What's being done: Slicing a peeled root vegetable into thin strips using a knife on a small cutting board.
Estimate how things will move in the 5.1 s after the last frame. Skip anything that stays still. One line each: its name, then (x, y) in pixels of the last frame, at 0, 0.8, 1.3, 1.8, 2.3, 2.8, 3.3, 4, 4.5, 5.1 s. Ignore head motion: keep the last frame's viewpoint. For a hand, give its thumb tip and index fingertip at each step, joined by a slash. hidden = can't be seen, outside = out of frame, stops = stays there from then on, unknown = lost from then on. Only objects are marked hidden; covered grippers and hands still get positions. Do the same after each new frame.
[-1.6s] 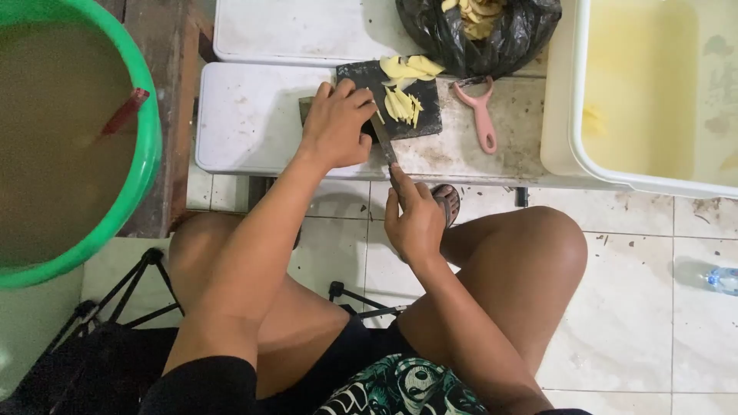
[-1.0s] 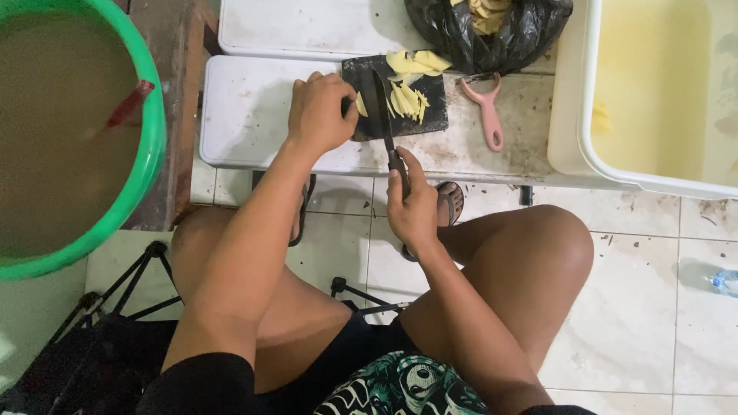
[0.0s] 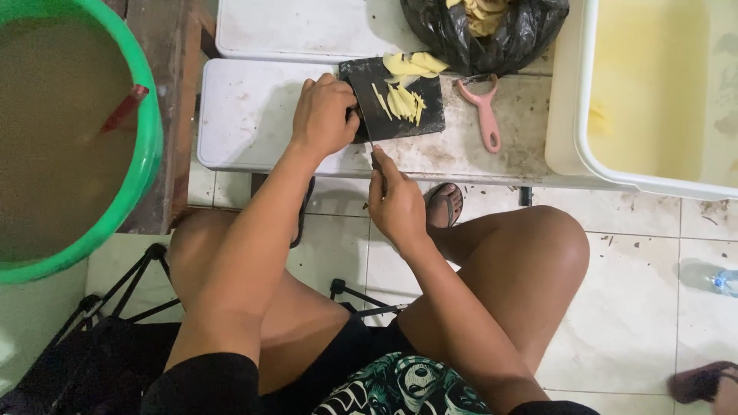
kitchen knife with dark handle: (371, 143) (404, 163) (373, 155) (371, 149) (378, 166) (393, 166) (374, 161) (380, 166) (379, 170) (393, 188)
right hand: (378, 176)/(377, 149) (407, 197)/(411, 171) (380, 187)/(381, 161) (376, 186)/(376, 159) (387, 201)/(386, 173) (401, 202)/(401, 175) (383, 195)/(382, 169) (389, 202)/(389, 175) (386, 204)/(386, 178) (404, 224)/(401, 198)

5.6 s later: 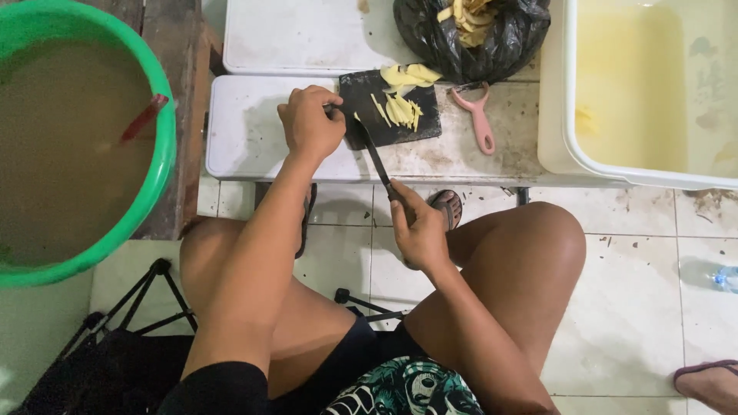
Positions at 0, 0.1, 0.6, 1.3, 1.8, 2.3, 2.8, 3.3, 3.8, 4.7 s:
kitchen knife with dark handle: (383, 175) (387, 172) (409, 164) (405, 165) (443, 153) (438, 157) (435, 158) (417, 160) (415, 150) (390, 162)
thin pale vegetable slice: hidden hidden hidden hidden (389, 70) (390, 69) (375, 65) (371, 66) (370, 61) (370, 124)
left hand: (333, 113)/(339, 107) (336, 114)/(342, 108) (386, 130)/(384, 122) (383, 95)/(380, 90) (397, 75)/(384, 64) (390, 76)/(384, 72) (377, 62)/(377, 65) (379, 67)/(377, 70) (380, 65)/(380, 66) (363, 133)/(362, 132)
right hand: (399, 207)/(393, 184) (402, 205)/(397, 182) (416, 199)/(412, 176) (413, 201)/(411, 176) (448, 189)/(450, 164) (442, 190)/(446, 165) (440, 189)/(443, 163) (426, 190)/(426, 167) (418, 180)/(421, 154) (400, 192)/(397, 167)

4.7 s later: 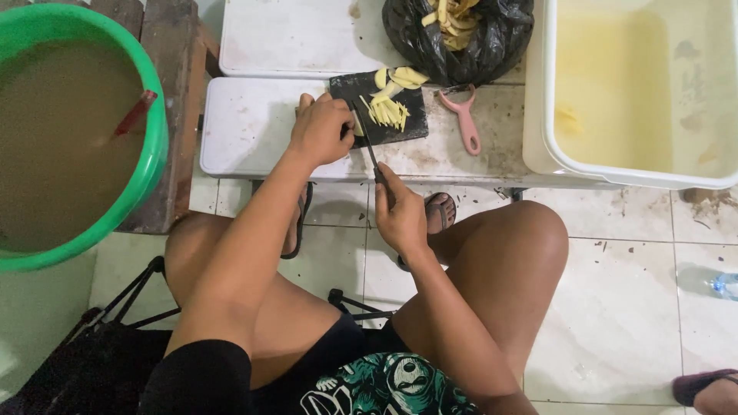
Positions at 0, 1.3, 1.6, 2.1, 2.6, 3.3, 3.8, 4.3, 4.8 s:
kitchen knife with dark handle: (374, 159) (384, 176) (386, 180) (384, 169) (374, 165) (377, 172) (378, 167) stops
right hand: (383, 188)/(381, 164) (394, 207)/(391, 185) (397, 214)/(392, 192) (394, 200)/(389, 176) (383, 197)/(378, 173) (386, 204)/(383, 181) (386, 197)/(382, 173) stops

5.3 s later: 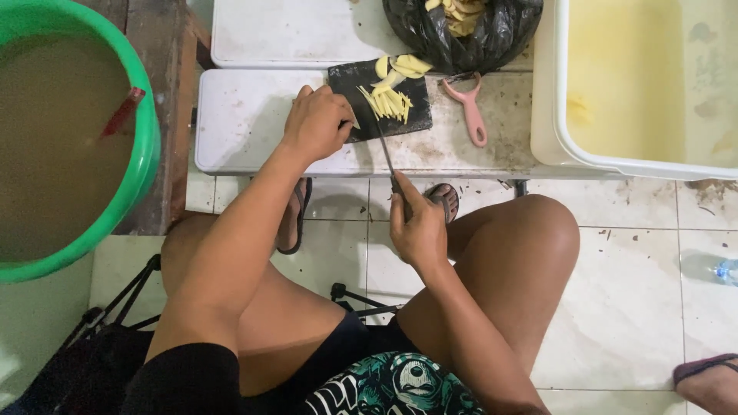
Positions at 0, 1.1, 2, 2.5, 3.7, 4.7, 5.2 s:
kitchen knife with dark handle: (390, 165) (370, 159) (382, 171) (370, 164) (375, 177) (366, 166) (385, 157)
left hand: (349, 123)/(349, 124) (348, 121)/(345, 124) (346, 119)/(346, 123) (345, 122)/(345, 122) (345, 121)/(345, 123) (334, 118)/(336, 114) (338, 112)/(339, 108)
right hand: (398, 200)/(395, 174) (380, 192)/(376, 168) (389, 204)/(386, 180) (380, 198)/(377, 173) (385, 211)/(383, 186) (376, 199)/(372, 176) (393, 193)/(387, 167)

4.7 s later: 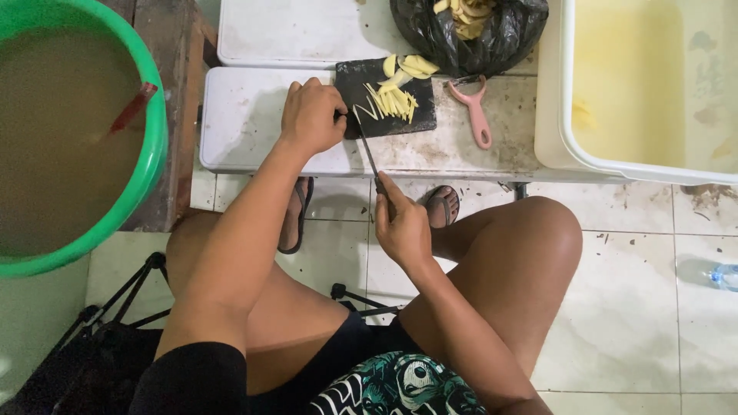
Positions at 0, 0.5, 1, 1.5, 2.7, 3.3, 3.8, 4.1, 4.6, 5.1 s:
kitchen knife with dark handle: (374, 166) (393, 157) (438, 147) (432, 147) (383, 153) (391, 161) (371, 159) (369, 159) (368, 154) (380, 161)
left hand: (341, 117)/(343, 114) (345, 112)/(346, 108) (389, 81)/(382, 84) (376, 73)/(379, 77) (349, 92)/(354, 73) (356, 97)/(355, 77) (351, 118)/(352, 117) stops
right hand: (383, 199)/(380, 175) (400, 193)/(395, 167) (445, 176)/(447, 152) (440, 177)/(443, 152) (393, 184)/(394, 160) (401, 191)/(402, 168) (377, 192)/(377, 166) (375, 194)/(376, 168) (376, 186)/(376, 161) (388, 195)/(389, 170)

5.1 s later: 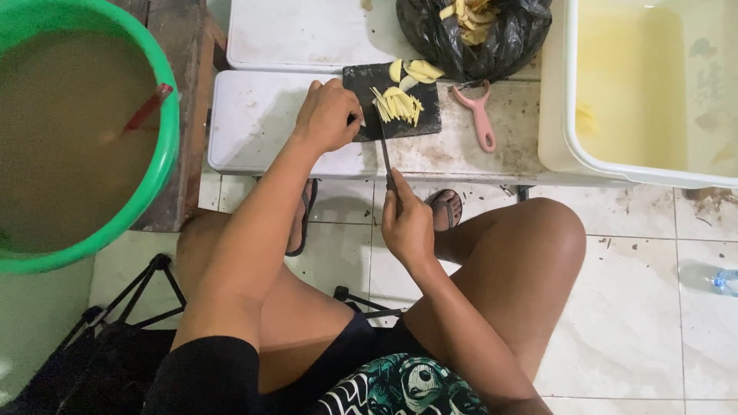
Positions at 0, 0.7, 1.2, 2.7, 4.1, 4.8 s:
kitchen knife with dark handle: (386, 163) (373, 160) (384, 171) (437, 149) (385, 158) (379, 154)
yellow oval vegetable slice: (395, 70) (395, 70) (395, 70) (397, 67) (360, 117) (357, 118)
left hand: (357, 120)/(356, 122) (358, 121)/(354, 122) (355, 118)/(352, 128) (392, 76)/(405, 58) (355, 114)/(359, 114) (356, 119)/(357, 116)
right hand: (393, 196)/(394, 171) (377, 193)/(381, 165) (391, 202)/(392, 175) (444, 182)/(446, 156) (396, 190)/(394, 164) (387, 188)/(384, 163)

